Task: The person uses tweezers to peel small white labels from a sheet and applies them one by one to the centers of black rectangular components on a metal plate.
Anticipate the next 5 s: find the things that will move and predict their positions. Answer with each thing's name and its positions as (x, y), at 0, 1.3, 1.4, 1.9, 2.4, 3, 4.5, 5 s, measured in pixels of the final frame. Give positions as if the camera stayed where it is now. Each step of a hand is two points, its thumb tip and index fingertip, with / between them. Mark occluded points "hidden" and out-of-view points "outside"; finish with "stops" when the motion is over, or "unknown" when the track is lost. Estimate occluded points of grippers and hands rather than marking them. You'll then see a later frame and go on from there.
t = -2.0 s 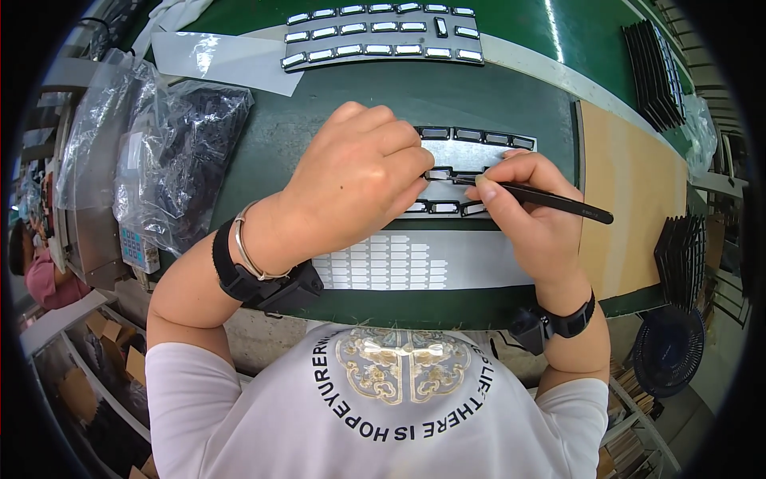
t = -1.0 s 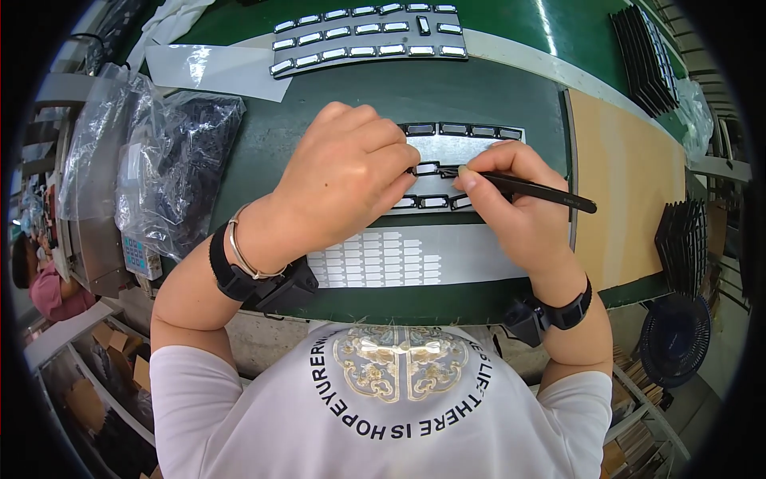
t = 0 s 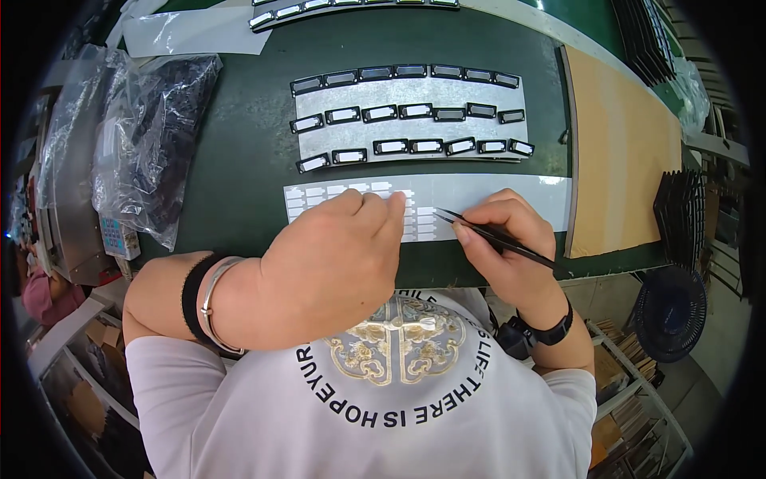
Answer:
black tweezers: (497, 237) (498, 237) (497, 236) (502, 238) (501, 238) (589, 173) (548, 134) (544, 136)
small white label: (426, 211) (426, 211) (426, 211) (426, 211) (425, 211) (505, 147) (452, 111) (450, 113)
left hand: (355, 263)/(381, 218) (375, 265)/(410, 223) stops
right hand: (459, 231)/(470, 222) (456, 230)/(466, 220) (455, 230)/(465, 220) (458, 233)/(468, 223) (460, 230)/(466, 224) (554, 167)/(558, 160) (493, 130)/(498, 124) (494, 131)/(495, 124)

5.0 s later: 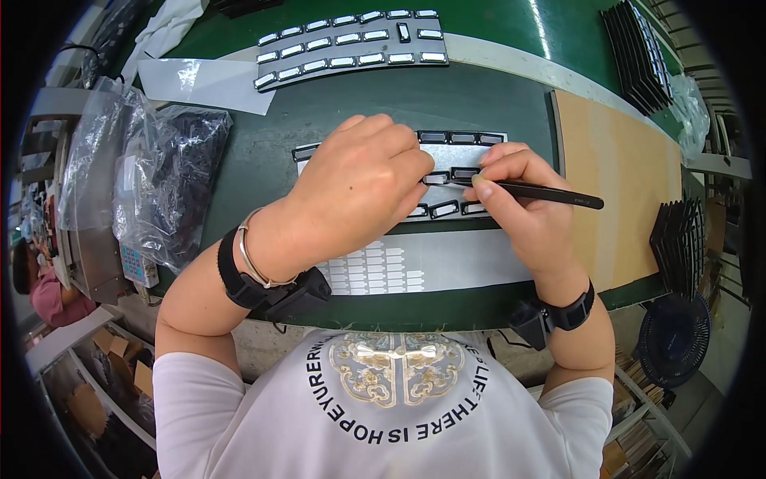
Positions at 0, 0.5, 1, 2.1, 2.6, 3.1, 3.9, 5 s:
black tweezers: (529, 190) (528, 191) (528, 192) (482, 294) (483, 294) (484, 294) (574, 171) (551, 172)
small white label: (414, 274) (414, 274) (414, 274) (414, 274) (414, 274) (418, 272) (493, 182) (468, 179)
left hand: (414, 184)/(413, 178) (413, 186)/(416, 176) (415, 187)/(417, 177) (360, 307)/(390, 287) (361, 306)/(389, 286) unknown
right hand: (481, 187)/(483, 181) (479, 187)/(480, 180) (480, 186)/(481, 179) (451, 286)/(458, 280) unknown

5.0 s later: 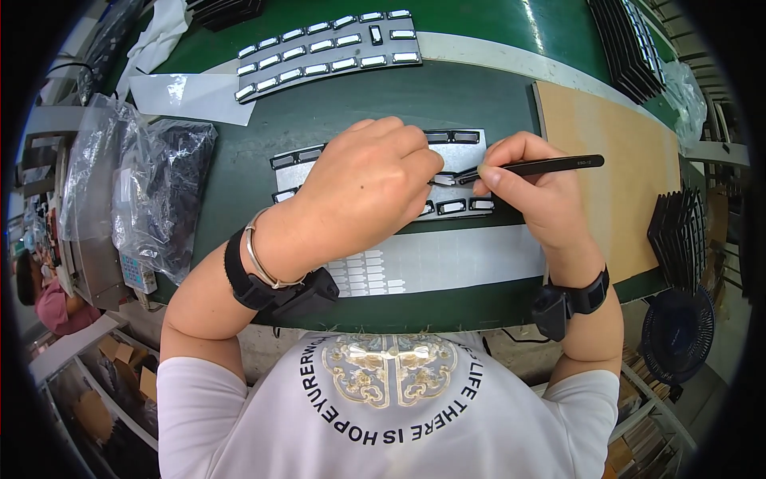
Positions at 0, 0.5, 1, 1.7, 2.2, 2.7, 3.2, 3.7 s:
black tweezers: (533, 166) (534, 167) (533, 169) (535, 172) (543, 185) (612, 182) (627, 266) (613, 289)
left hand: (417, 182)/(422, 177) (419, 182)/(423, 176) (416, 185)/(427, 171) (418, 183)/(425, 172) (417, 183)/(426, 168) (430, 191)/(433, 174) (461, 165)/(448, 156) (468, 167)/(466, 154)
right hand: (483, 173)/(488, 169) (482, 173)/(485, 166) (478, 174)/(482, 168) (478, 180)/(484, 171) (483, 183)/(492, 168) (578, 173)/(581, 155) (605, 253)/(612, 238) (587, 281)/(598, 266)

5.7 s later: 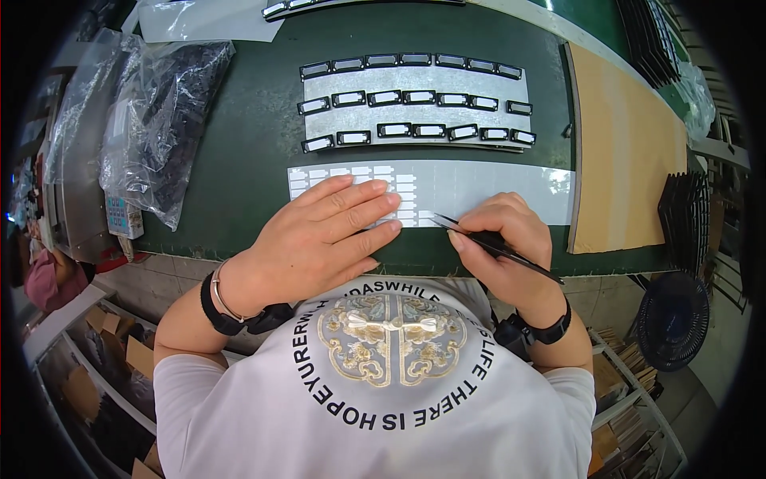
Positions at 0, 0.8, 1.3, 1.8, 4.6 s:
black tweezers: (496, 245) (499, 244) (510, 264) (606, 145) hidden
small white label: (426, 214) (426, 214) (435, 222) (538, 115) hidden
right hand: (457, 236)/(467, 229) (461, 234)/(472, 228) (480, 248)/(491, 245) (578, 129)/(579, 125) unknown

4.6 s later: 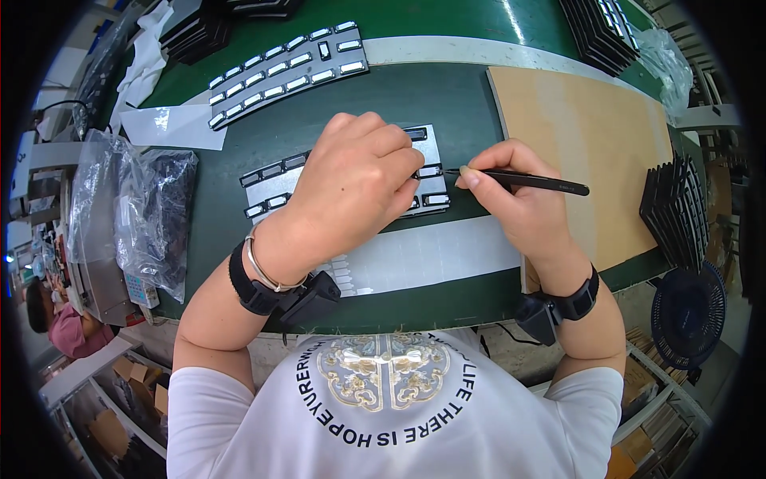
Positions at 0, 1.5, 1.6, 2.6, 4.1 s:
black tweezers: hidden (512, 287) (494, 294) (421, 275) (422, 272)
left hand: (407, 180)/(415, 169) (331, 275)/(354, 253) (324, 291)/(348, 271) (325, 325)/(337, 290) (323, 323)/(334, 290)

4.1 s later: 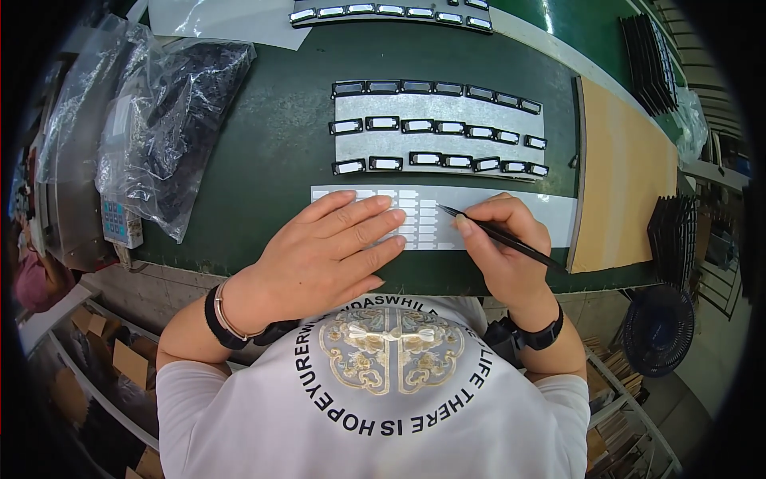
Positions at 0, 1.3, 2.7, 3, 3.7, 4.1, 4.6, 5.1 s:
black tweezers: (500, 236) (465, 98) (462, 109) (459, 109) (454, 109) (554, 146) (508, 275) (509, 274)
small white label: (429, 204) (355, 90) (354, 93) (353, 92) (352, 92) (346, 86) stops
left hand: (369, 281)/(398, 243) (343, 106)/(350, 86) (340, 107)/(351, 85) (341, 107)/(351, 87) (340, 108)/(348, 89) (315, 99)/(325, 70) (360, 287)/(401, 242) (363, 287)/(398, 240)
right hand: (461, 224)/(469, 216) (409, 93)/(416, 91) (400, 103)/(409, 98) (397, 104)/(406, 99) (392, 101)/(404, 96) (479, 134)/(494, 120) (475, 262)/(483, 259) (472, 261)/(481, 258)

